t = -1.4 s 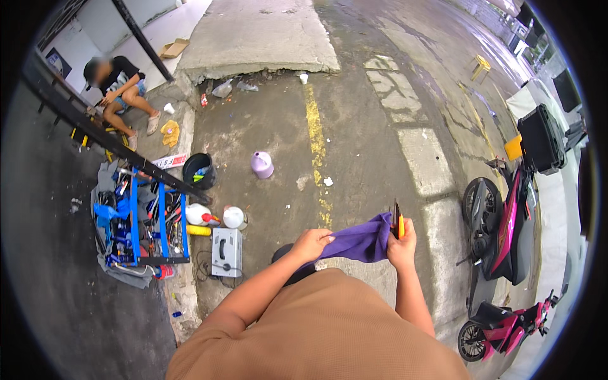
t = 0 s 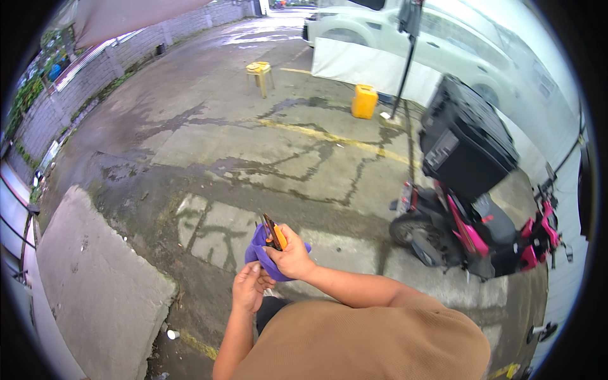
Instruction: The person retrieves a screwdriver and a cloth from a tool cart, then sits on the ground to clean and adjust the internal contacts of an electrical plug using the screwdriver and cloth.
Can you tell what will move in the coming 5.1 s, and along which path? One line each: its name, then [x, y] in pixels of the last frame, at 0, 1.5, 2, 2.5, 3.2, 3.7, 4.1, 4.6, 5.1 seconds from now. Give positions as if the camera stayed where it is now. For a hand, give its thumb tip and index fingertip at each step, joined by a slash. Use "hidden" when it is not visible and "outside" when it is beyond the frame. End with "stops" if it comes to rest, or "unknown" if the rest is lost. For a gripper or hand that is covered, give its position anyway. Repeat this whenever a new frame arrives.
purple microfiber cloth: [264, 256] [219, 79] [250, 53] [261, 43] [295, 34] [312, 37] [323, 34] [344, 38] [351, 38]
orange utility knife: [275, 234] [225, 71] [260, 47] [266, 39] [300, 33] [312, 37] [322, 34] [340, 37] [350, 38]
black-handled screwdriver: hidden hidden [248, 48] [268, 41] [289, 35] hidden hidden hidden hidden
small orange-and-black screwdriver: hidden [221, 73] [258, 47] [265, 40] [299, 33] hidden hidden hidden hidden
left hand: [260, 267]/[265, 263] [216, 77]/[217, 79] [248, 47]/[249, 48] [262, 40]/[262, 41] [289, 33]/[291, 35] [310, 37]/[311, 39] [323, 37]/[323, 37] [339, 42]/[339, 42] [348, 42]/[350, 43]
right hand: [264, 248]/[269, 237] [220, 78]/[222, 74] [253, 50]/[257, 48] [261, 42]/[265, 40] [295, 34]/[298, 33] [308, 37]/[310, 37] [320, 34]/[322, 34] [338, 38]/[340, 38] [350, 39]/[350, 39]

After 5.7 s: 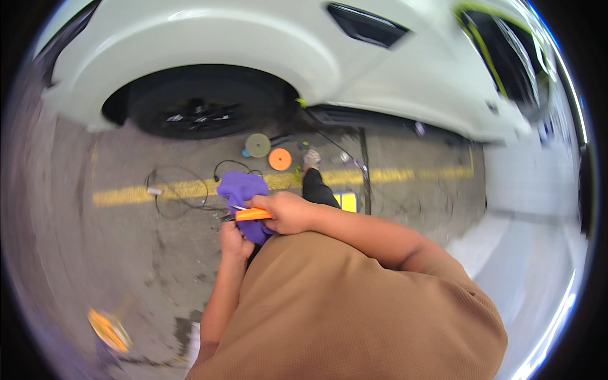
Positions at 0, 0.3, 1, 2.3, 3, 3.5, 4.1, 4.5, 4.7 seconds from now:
purple microfiber cloth: [244, 197] [266, 179] [277, 185] [267, 183] [282, 186] stops
orange utility knife: [251, 215] [290, 186] [274, 172] [279, 199] [296, 204] stops
black-handled screwdriver: hidden hidden hidden [242, 225] [279, 200] [289, 153] [290, 193] stops
small orange-and-black screwdriver: hidden hidden [298, 181] [281, 180] [286, 184] [291, 188] stops
black electrical plug with cord: [217, 178] [217, 178] [217, 178] [257, 220] [285, 205] stops
left hand: [237, 207]/[245, 199] [277, 195]/[275, 194] [255, 230]/[254, 231] [248, 224]/[239, 223] [284, 200]/[276, 201] [283, 196]/[279, 195] [278, 201]/[276, 207] stops
right hand: [268, 223]/[251, 207] [302, 187]/[287, 185] [281, 180]/[277, 176] [286, 196]/[281, 191] [285, 200]/[281, 200] [294, 145]/[285, 149] [293, 193]/[290, 191] stops

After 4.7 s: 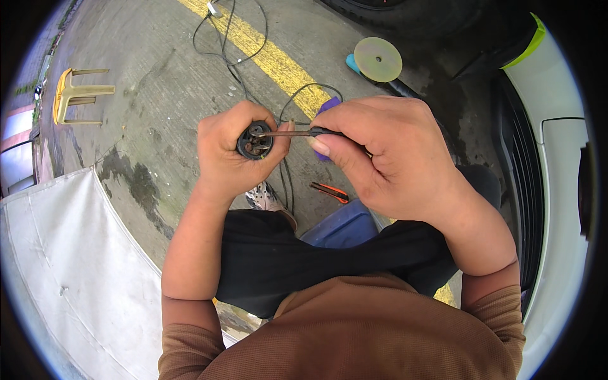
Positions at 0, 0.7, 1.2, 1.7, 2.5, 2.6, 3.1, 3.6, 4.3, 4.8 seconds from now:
black-handled screwdriver: [318, 132] [304, 140] [304, 147] [301, 153] [370, 113] [372, 111] [322, 137] [312, 148] [293, 146] [294, 132]
black electrical plug with cord: [256, 141] [276, 145] [281, 149] [284, 152] [252, 128] [240, 131] [247, 134] [240, 139] [232, 147] [252, 141]
left hand: [289, 128]/[269, 132] [281, 140]/[277, 133] [282, 152]/[276, 141] [284, 161]/[282, 150] [295, 139]/[257, 100] [293, 136]/[252, 102] [295, 134]/[259, 115] [285, 124]/[229, 109] [279, 117]/[241, 85] [281, 116]/[271, 74]
right hand: [327, 144]/[327, 132] [316, 148]/[342, 155] [307, 150]/[316, 162] [322, 168]/[325, 162] [369, 122]/[376, 107] [371, 128]/[379, 110] [350, 151]/[345, 140] [346, 168]/[343, 153] [337, 170]/[331, 152] [340, 159]/[332, 145]

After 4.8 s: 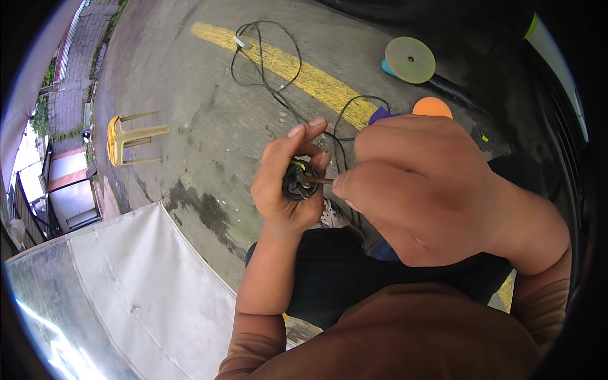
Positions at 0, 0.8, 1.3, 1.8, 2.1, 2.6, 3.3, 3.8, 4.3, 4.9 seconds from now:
purple microfiber cloth: [380, 116] [380, 116] [380, 116] [380, 116] [380, 116] [380, 116] [383, 141] [387, 137] [355, 191] [368, 183]
black-handled screwdriver: [325, 181] [374, 159] [362, 172] [348, 162] [333, 171] [354, 93] hidden hidden [357, 120] hidden
black electrical plug with cord: [299, 180] [296, 186] [299, 182] [293, 173] [283, 177] [271, 146] [208, 176] [223, 152] [290, 168] [335, 123]
left hand: [322, 152]/[299, 123] [339, 179]/[316, 143] [338, 177]/[313, 134] [329, 168]/[318, 147] [323, 172]/[302, 153] [252, 153]/[275, 110] [207, 170]/[225, 142] [247, 135]/[245, 128] [318, 174]/[308, 155] [359, 127]/[339, 108]
right hand: [371, 198]/[359, 190] [362, 169]/[362, 166] [366, 175]/[364, 171] [346, 169]/[341, 165] [346, 169]/[339, 169] [356, 106]/[340, 82] [392, 133]/[395, 133] [394, 155]/[395, 149] [344, 138]/[341, 141] [362, 67]/[347, 64]

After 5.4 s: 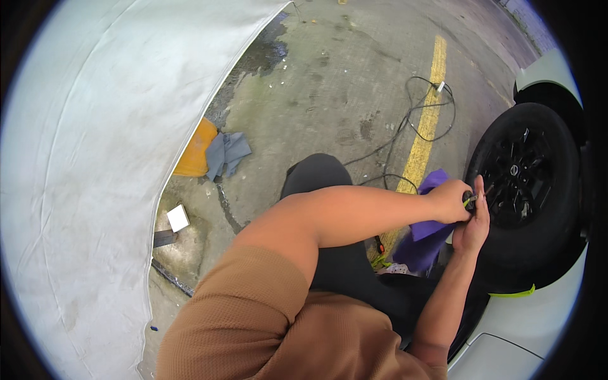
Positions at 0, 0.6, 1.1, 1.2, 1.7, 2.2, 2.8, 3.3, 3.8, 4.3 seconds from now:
purple microfiber cloth: [426, 228] [440, 212] [472, 231] [467, 224] [472, 211] [473, 233] [460, 240] [460, 238] [460, 228] [410, 259]
black-handled screwdriver: hidden [451, 183] [461, 181] [459, 179] [457, 176] [469, 197] [446, 213] [447, 208] [445, 207] hidden
black electrical plug with cord: [469, 201] [450, 158] [452, 178] [450, 174] [449, 173] [445, 165] [429, 184] [428, 185] [423, 186] [380, 211]
left hand: [469, 217]/[468, 205] [463, 177]/[456, 168] [461, 193]/[458, 188] [460, 189]/[458, 185] [459, 187]/[459, 183] [452, 194]/[456, 176] [425, 195]/[442, 188] [426, 197]/[442, 191] [419, 195]/[435, 190] [377, 211]/[387, 208]
right hand: [483, 197]/[479, 180] [456, 215]/[452, 212] [480, 215]/[470, 203] [467, 212]/[465, 197] [455, 205]/[473, 191] [467, 218]/[471, 205] [447, 233]/[456, 235] [449, 229]/[454, 233] [448, 229]/[452, 232] [406, 230]/[396, 236]

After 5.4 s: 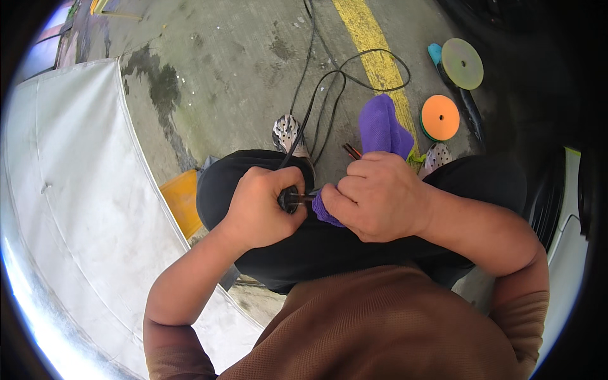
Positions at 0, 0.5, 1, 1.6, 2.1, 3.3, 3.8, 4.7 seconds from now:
purple microfiber cloth: [375, 142] [374, 161] [383, 154] [368, 238] [355, 236] [349, 225] [337, 229] [392, 132]
black-handled screwdriver: [308, 198] [302, 214] [311, 205] [329, 201] [314, 203] [319, 192] [313, 196] [311, 203]
black electrical plug with cord: [289, 199] [289, 213] [296, 198] [275, 194] [287, 192] [303, 183] [304, 187] [294, 197]
left hand: [299, 207]/[295, 197] [292, 220]/[292, 209] [302, 212]/[302, 200] [322, 201]/[290, 175] [326, 191]/[300, 174] [315, 169]/[304, 172] [304, 193]/[300, 180] [300, 232]/[305, 176]
right hand: [340, 210]/[340, 199] [335, 230]/[334, 216] [342, 219]/[348, 209] [370, 226]/[382, 215] [356, 225]/[368, 213] [351, 200]/[350, 197] [342, 216]/[347, 211] [352, 210]/[348, 203]

